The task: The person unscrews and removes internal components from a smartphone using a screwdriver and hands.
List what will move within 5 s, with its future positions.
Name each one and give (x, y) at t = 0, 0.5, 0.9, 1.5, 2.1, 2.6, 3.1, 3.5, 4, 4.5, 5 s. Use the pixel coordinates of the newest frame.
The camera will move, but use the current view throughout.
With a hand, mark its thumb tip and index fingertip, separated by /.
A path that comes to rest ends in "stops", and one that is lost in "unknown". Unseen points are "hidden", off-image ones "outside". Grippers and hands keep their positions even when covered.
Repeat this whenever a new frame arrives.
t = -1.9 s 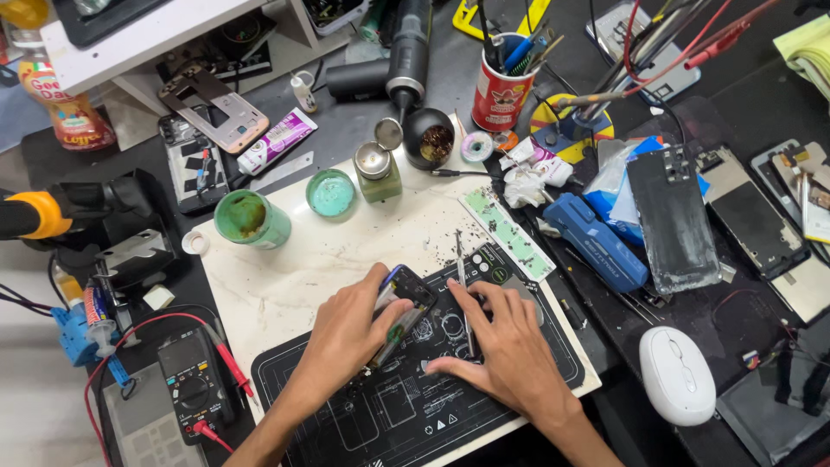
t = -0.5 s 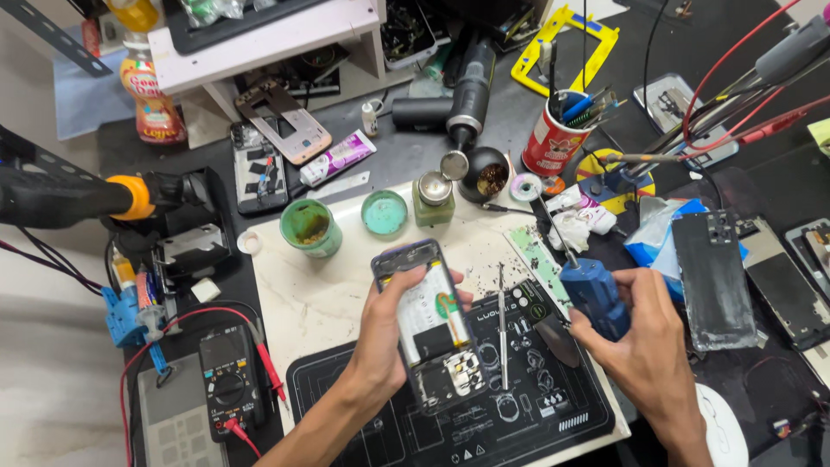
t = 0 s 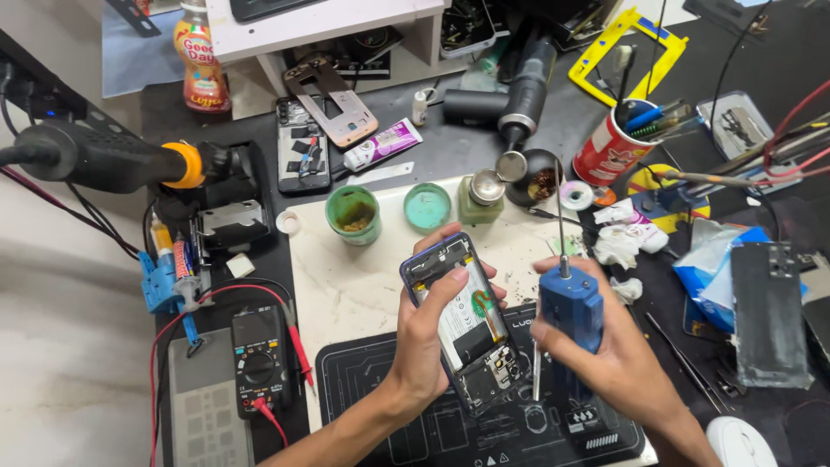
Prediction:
blue electric screwdriver: (571, 318) (521, 398) (520, 399) (515, 373) (520, 372) (514, 375) stops
left hand: (459, 274)/(458, 226) (488, 293)/(465, 238) (493, 299)/(474, 245) (485, 294)/(473, 249) stops
right hand: (535, 334)/(544, 287) (535, 395)/(493, 366) (519, 411)/(503, 368) (498, 379)/(519, 333) (500, 377)/(525, 333) (496, 383)/(519, 335) (496, 383)/(519, 335) (490, 390)/(514, 338) stops

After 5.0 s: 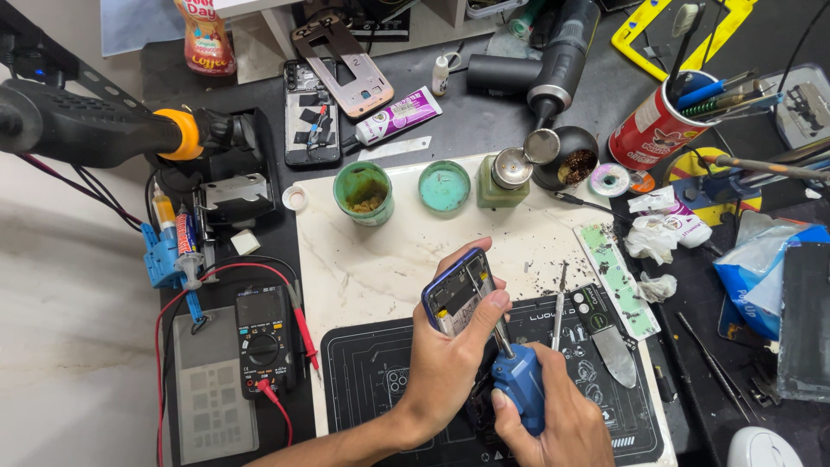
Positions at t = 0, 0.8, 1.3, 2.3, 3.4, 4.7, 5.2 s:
blue electric screwdriver: (520, 384) (521, 384) (516, 389) (512, 392) (517, 391) (510, 398) (516, 385)
right hand: (500, 393)/(527, 338) (499, 392)/(528, 340) (496, 398)/(524, 342) (492, 400)/(519, 346) (497, 400)/(526, 345) (490, 410)/(520, 351) (494, 401)/(520, 339)

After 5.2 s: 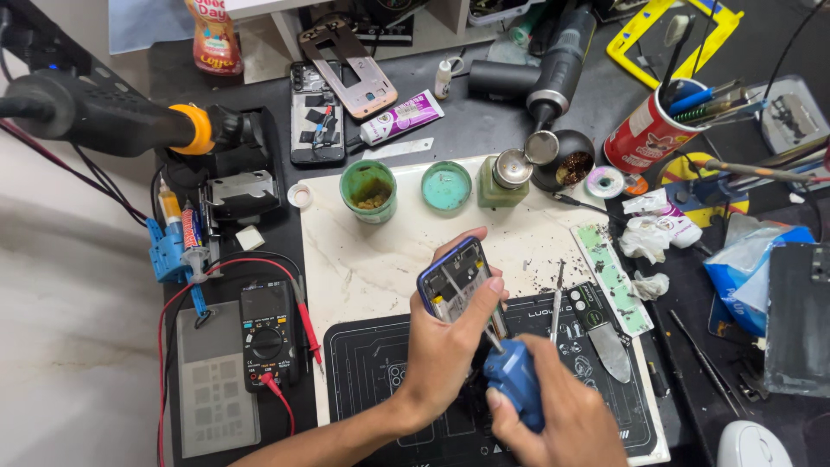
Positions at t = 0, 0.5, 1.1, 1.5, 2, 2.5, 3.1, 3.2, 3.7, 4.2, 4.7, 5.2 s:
opened blue smartphone: (464, 322) (436, 305) (441, 301) (446, 304) (453, 316) (457, 320) (459, 325) (460, 325) (463, 330) stops
blue electric screwdriver: (515, 380) (529, 309) (538, 300) (544, 296) (539, 311) (538, 315) (546, 315) (546, 315) (548, 317) (549, 318) (549, 322) (552, 326)
left hand: (497, 283)/(483, 233) (460, 253)/(454, 207) (462, 252)/(456, 208) (466, 251)/(463, 208) (484, 263)/(481, 221) (487, 266)/(487, 227) (493, 270)/(494, 234) (494, 271)/(495, 232) (498, 277)/(501, 240) stops
right hand: (493, 396)/(518, 335) (507, 336)/(522, 266) (517, 327)/(527, 258) (524, 326)/(534, 256) (522, 336)/(529, 267) (524, 342)/(529, 273) (528, 340)/(536, 272) (529, 342)/(536, 272) (534, 343)/(538, 273) (535, 347)/(535, 276) (534, 353)/(532, 281) (537, 358)/(539, 288)

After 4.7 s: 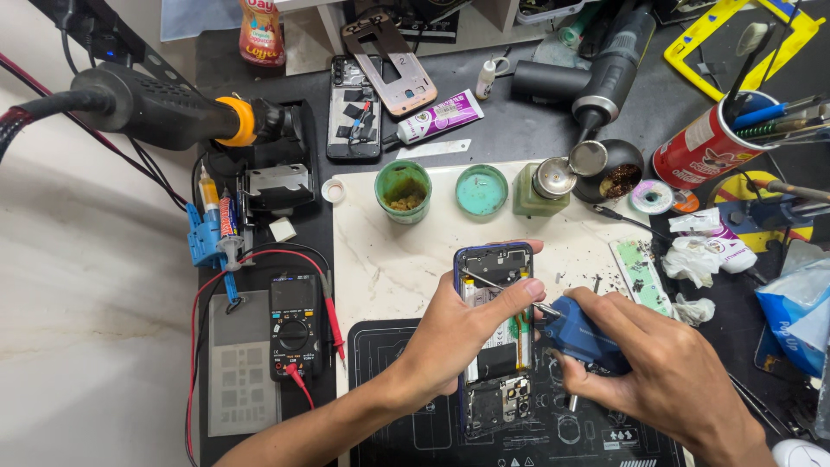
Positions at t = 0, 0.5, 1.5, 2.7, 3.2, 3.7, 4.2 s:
blue electric screwdriver: (584, 335) (586, 339) (584, 330) (605, 329) stops
left hand: (534, 287)/(541, 252) (533, 286)/(540, 252) (543, 292)/(549, 264) (518, 295)/(543, 250) (453, 235)/(547, 250) stops
right hand: (565, 365)/(568, 292) (567, 371)/(575, 299) (561, 356)/(573, 285) (583, 357)/(592, 287) (587, 352)/(597, 285) stops

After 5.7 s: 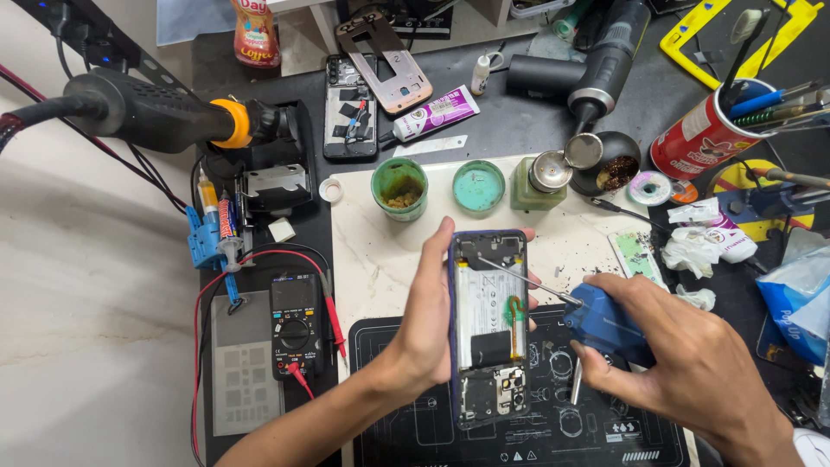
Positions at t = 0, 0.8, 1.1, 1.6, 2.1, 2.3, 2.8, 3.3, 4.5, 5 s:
opened blue smartphone: (490, 327) (491, 328) (489, 325) (489, 327) (490, 327) (488, 326) (484, 318) (491, 323) (543, 350) (639, 350)
blue electric screwdriver: (607, 324) (591, 331) (590, 334) (589, 335) (590, 334) (588, 337) (586, 342) (588, 329) (615, 363) (712, 390)
left hand: (445, 222)/(534, 236) (455, 219)/(543, 243) (451, 217)/(539, 241) (449, 219)/(537, 238) (451, 220)/(538, 239) (448, 218)/(537, 240) (440, 213)/(529, 231) (452, 220)/(537, 238) (506, 258)/(503, 228) (543, 359)/(532, 339)
right hand: (585, 352)/(597, 281) (575, 363)/(580, 295) (575, 368)/(582, 296) (572, 366)/(580, 295) (574, 365)/(579, 296) (575, 367)/(579, 298) (572, 374)/(577, 302) (571, 358)/(579, 292) (601, 333)/(559, 315) (706, 431)/(654, 368)

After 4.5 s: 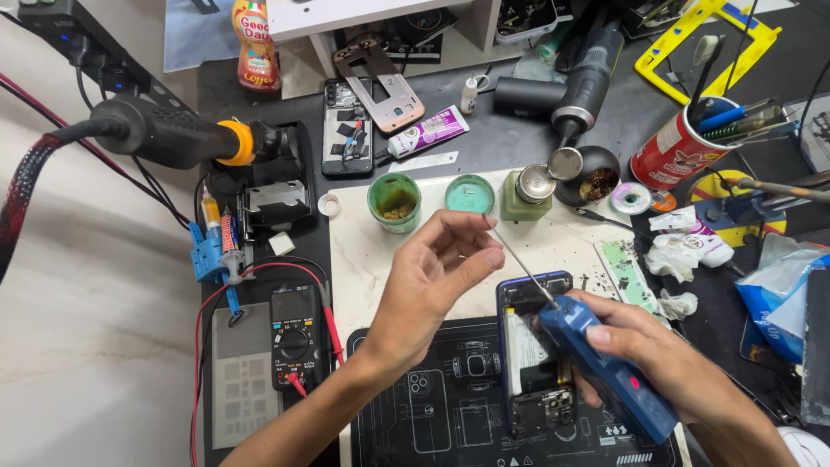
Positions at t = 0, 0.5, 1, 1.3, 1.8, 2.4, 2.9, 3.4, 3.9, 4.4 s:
opened blue smartphone: (536, 353) (626, 350) (635, 359) (657, 347) (617, 341) (534, 340) (472, 288) (476, 299) stops
blue electric screwdriver: (604, 363) (696, 386) (713, 409) (741, 398) (673, 349) (613, 367) (598, 329) (581, 333) (581, 342) (575, 345)
left hand: (495, 262)/(493, 234) (533, 357)/(522, 338) (523, 401)/(523, 386) (478, 399)/(472, 376) (518, 287)/(487, 283) (508, 273)/(570, 310) (436, 215)/(511, 249) (455, 223)/(519, 260) (457, 227)/(520, 266) (454, 223)/(515, 266)
right hand: (590, 334)/(550, 318) (691, 425)/(642, 367) (705, 454)/(663, 396) (744, 443)/(694, 383) (642, 369)/(631, 331) (593, 360)/(566, 331) (570, 357)/(579, 289) (556, 362)/(569, 294) (555, 368)/(566, 302) (550, 370)/(562, 303)

